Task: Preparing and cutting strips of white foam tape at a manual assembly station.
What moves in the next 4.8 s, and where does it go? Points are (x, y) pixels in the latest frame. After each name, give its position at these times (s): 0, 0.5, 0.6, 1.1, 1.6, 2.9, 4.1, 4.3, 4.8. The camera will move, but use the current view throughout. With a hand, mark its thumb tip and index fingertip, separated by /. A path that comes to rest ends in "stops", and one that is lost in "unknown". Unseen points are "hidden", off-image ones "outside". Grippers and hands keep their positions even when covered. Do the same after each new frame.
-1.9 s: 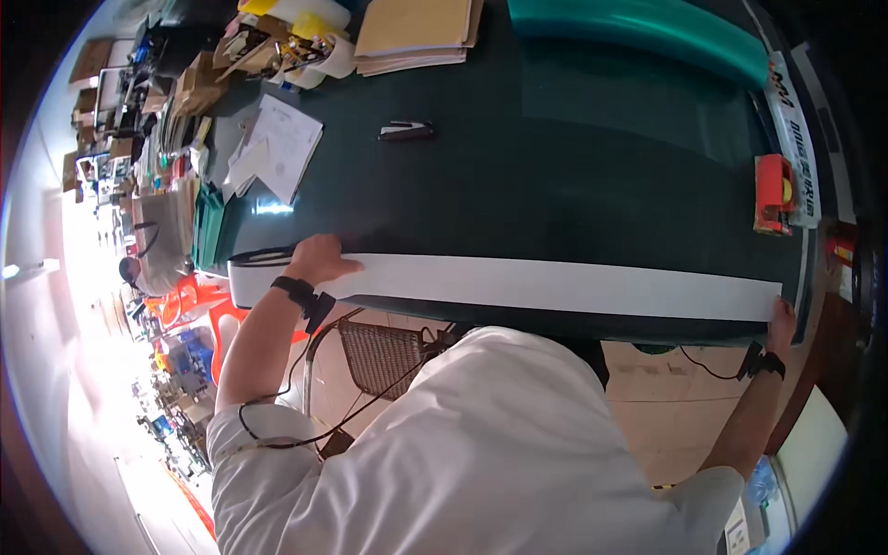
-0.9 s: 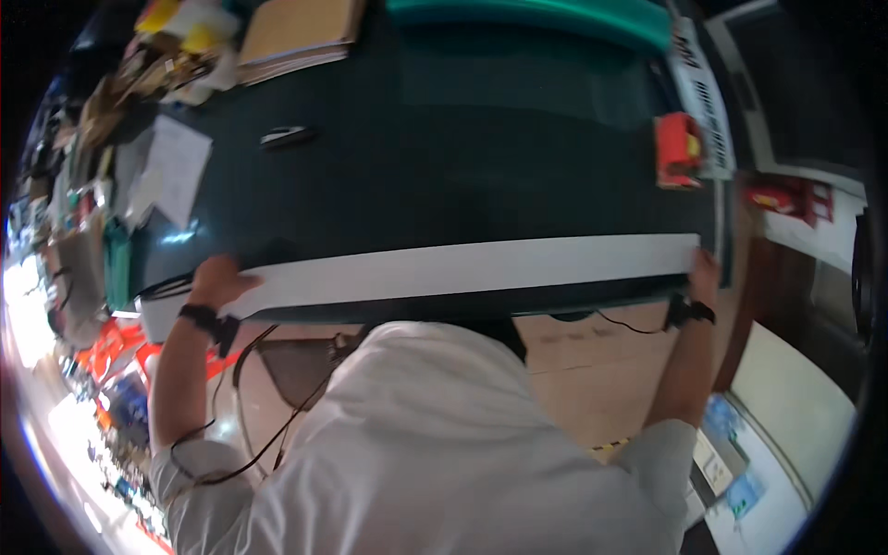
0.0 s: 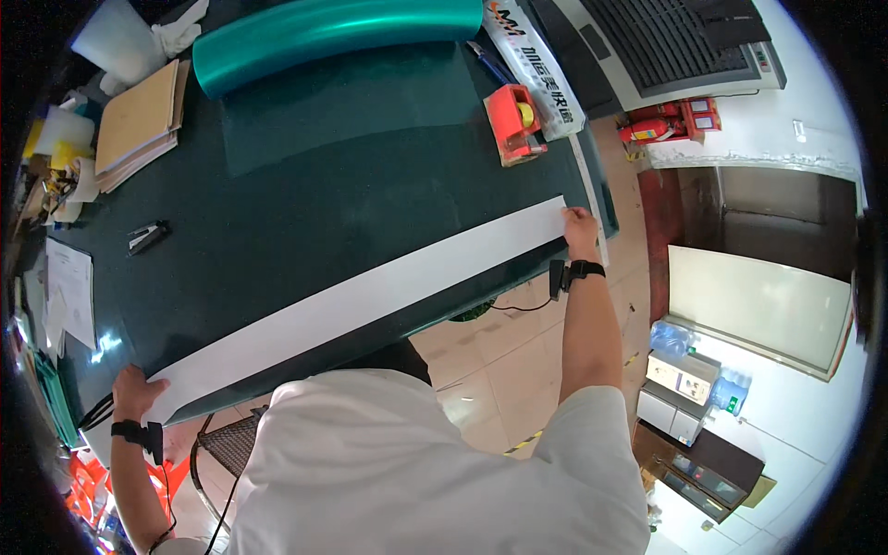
left hand: (163, 386)/(142, 381) (172, 374)/(150, 379) (173, 384)/(152, 388) (168, 383)/(151, 386) (169, 382)/(154, 378) (167, 372)/(160, 359) (325, 349)/(339, 313) unknown
right hand: (564, 207)/(565, 212) (577, 205)/(574, 205) (574, 199)/(572, 199) (571, 199)/(571, 200) (575, 199)/(573, 201) (564, 209)/(565, 212) (554, 222)/(567, 210) (406, 302)/(410, 258) (421, 274)/(455, 226)

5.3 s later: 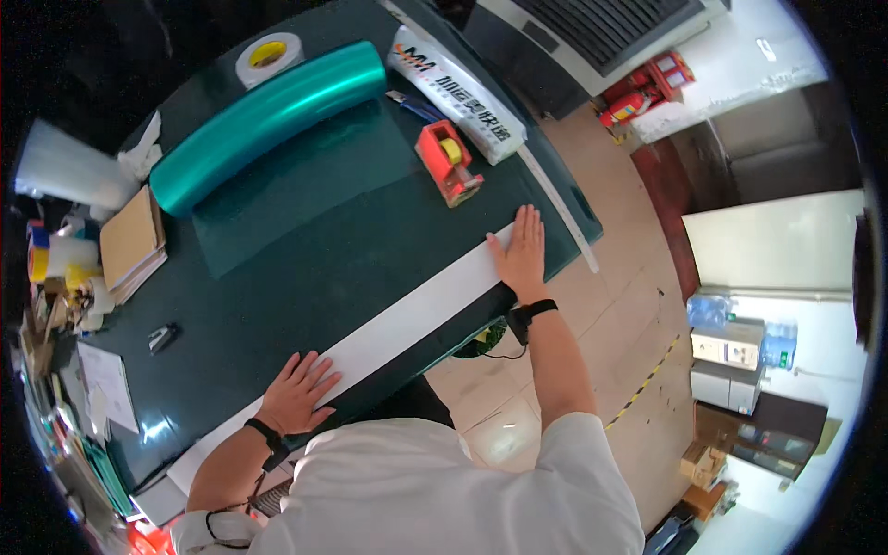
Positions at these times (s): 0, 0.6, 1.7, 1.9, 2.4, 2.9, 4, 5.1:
white tape roll with unrolled strip: (185, 472) (185, 472) (185, 472) (185, 472) (185, 472) (189, 476) (376, 350) (377, 360)
black foam roll with white backing: (158, 497) (158, 497) (158, 497) (158, 497) (158, 497) (155, 501) (226, 458) (162, 489)
left hand: (331, 410)/(337, 375) (338, 403)/(342, 367) (257, 433)/(224, 423) (255, 431)/(221, 424) (185, 497)/(184, 502) (154, 490)/(153, 483) (198, 470)/(199, 446) (167, 500)/(170, 471)
right hand: (489, 237)/(524, 208) (400, 352)/(402, 299) unknown

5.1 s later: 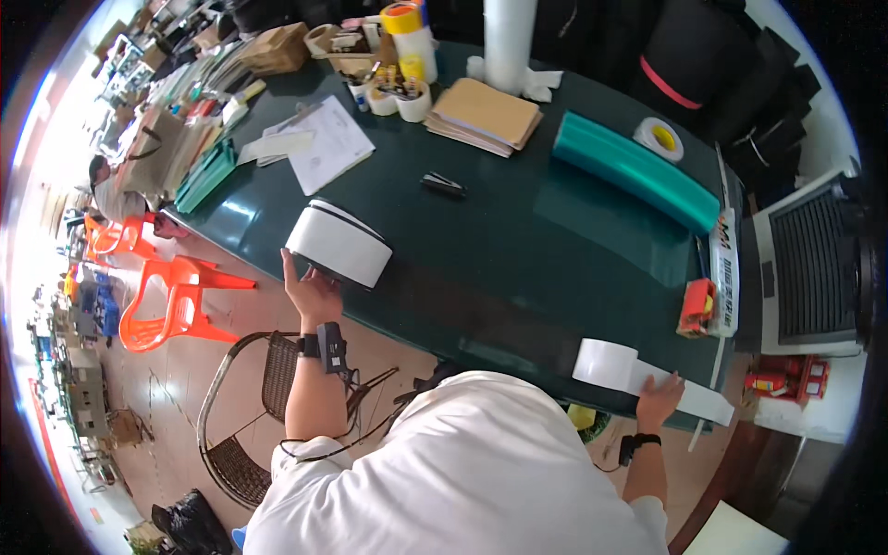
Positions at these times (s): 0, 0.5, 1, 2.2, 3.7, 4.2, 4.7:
white tape roll with unrolled strip: (605, 364) (608, 364) (628, 373) (647, 380) (631, 391) (617, 402) (554, 401)
black foam roll with white backing: (340, 243) (277, 205) (254, 223) (233, 218) stops
left hand: (283, 250)/(317, 244) (264, 200)/(277, 199) (221, 213)/(239, 205) (233, 217)/(236, 220) (640, 389)/(635, 376) (647, 389)/(634, 384) (611, 385)/(600, 375)
right hand: (651, 379)/(677, 374) (642, 381)/(665, 377) (650, 387)/(679, 381) (655, 400)/(669, 385) (663, 371)/(688, 386) unknown

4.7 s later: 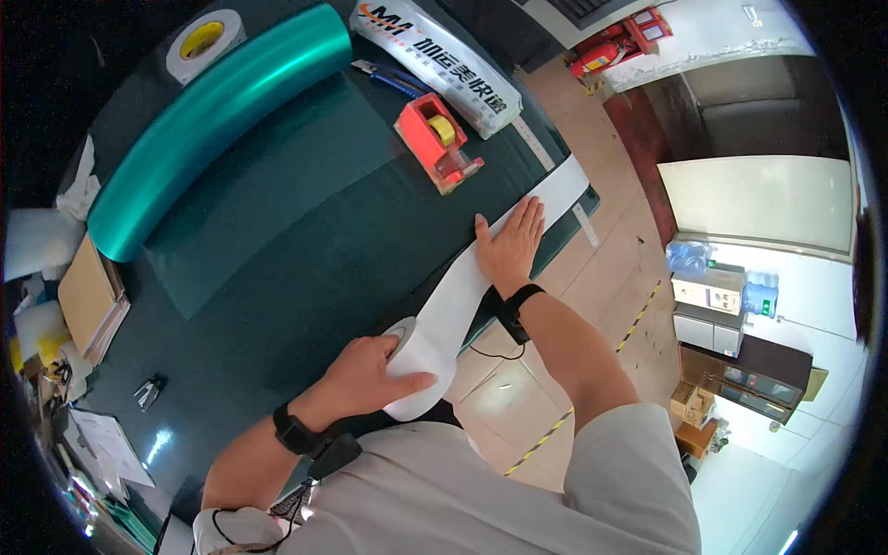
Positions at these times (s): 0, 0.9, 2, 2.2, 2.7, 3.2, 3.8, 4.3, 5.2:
white tape roll with unrolled strip: (418, 369) (232, 519) (199, 524) (199, 523) (202, 518) (201, 511) stops
left hand: (427, 377)/(409, 361) (236, 520)/(232, 506) (208, 513)/(195, 509) (207, 512)/(188, 501) (209, 501)/(191, 506) (211, 500)/(195, 503) (212, 494)/(201, 497) stops

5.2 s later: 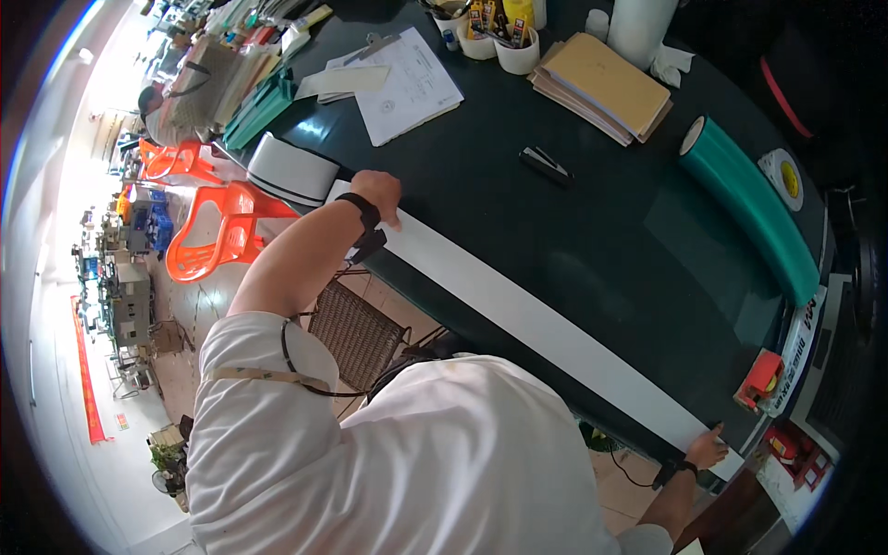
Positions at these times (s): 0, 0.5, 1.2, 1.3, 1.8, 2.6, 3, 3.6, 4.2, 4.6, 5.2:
left hand: (393, 229)/(382, 209) (393, 229)/(382, 207) (392, 224)/(386, 201) (381, 222)/(377, 195) (387, 223)/(397, 176) (665, 462)/(697, 434) (633, 429)/(663, 396) (552, 362)/(567, 318) (491, 297)/(477, 259) (439, 256)/(414, 227) (425, 239)/(404, 215)
right hand: (717, 428)/(729, 435) (722, 424)/(729, 444) (706, 435)/(716, 434) (710, 426)/(716, 430) (710, 418)/(720, 445) (690, 435)/(714, 432) (691, 437)/(715, 433) (695, 437)/(717, 434) (698, 437)/(718, 433) (698, 438)/(717, 433) (688, 439)/(709, 431)

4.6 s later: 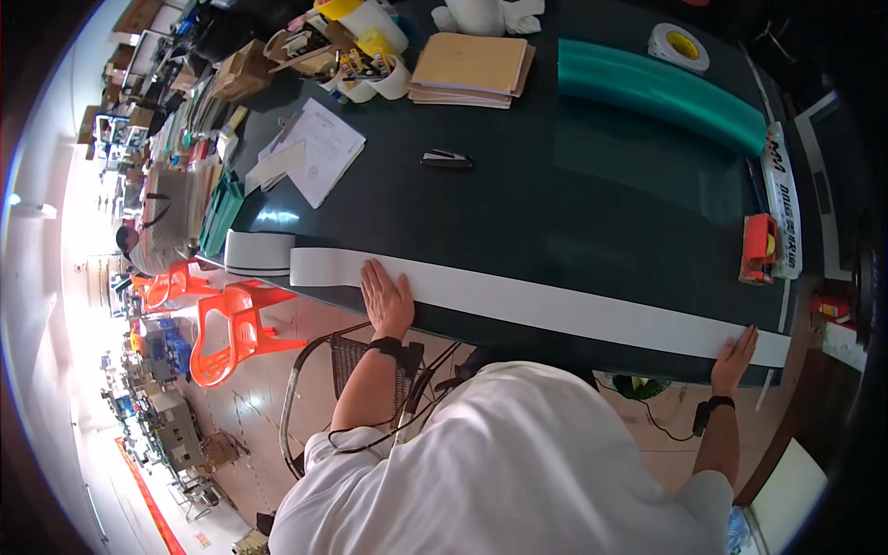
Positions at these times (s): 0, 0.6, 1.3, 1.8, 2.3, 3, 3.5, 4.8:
left hand: (401, 276)/(372, 261) (388, 267)/(365, 255) (407, 229)/(392, 205) (421, 235)/(413, 207) (399, 312)/(387, 310) (409, 334)/(406, 314) (364, 316)/(355, 314) (244, 250)/(255, 241)
right hand: (733, 342)/(751, 327) (724, 348)/(741, 330) (716, 319)/(739, 311) (714, 317)/(737, 308) (714, 322)/(739, 314) (718, 323)/(740, 314) (732, 326)/(750, 316) (552, 297)/(580, 268)

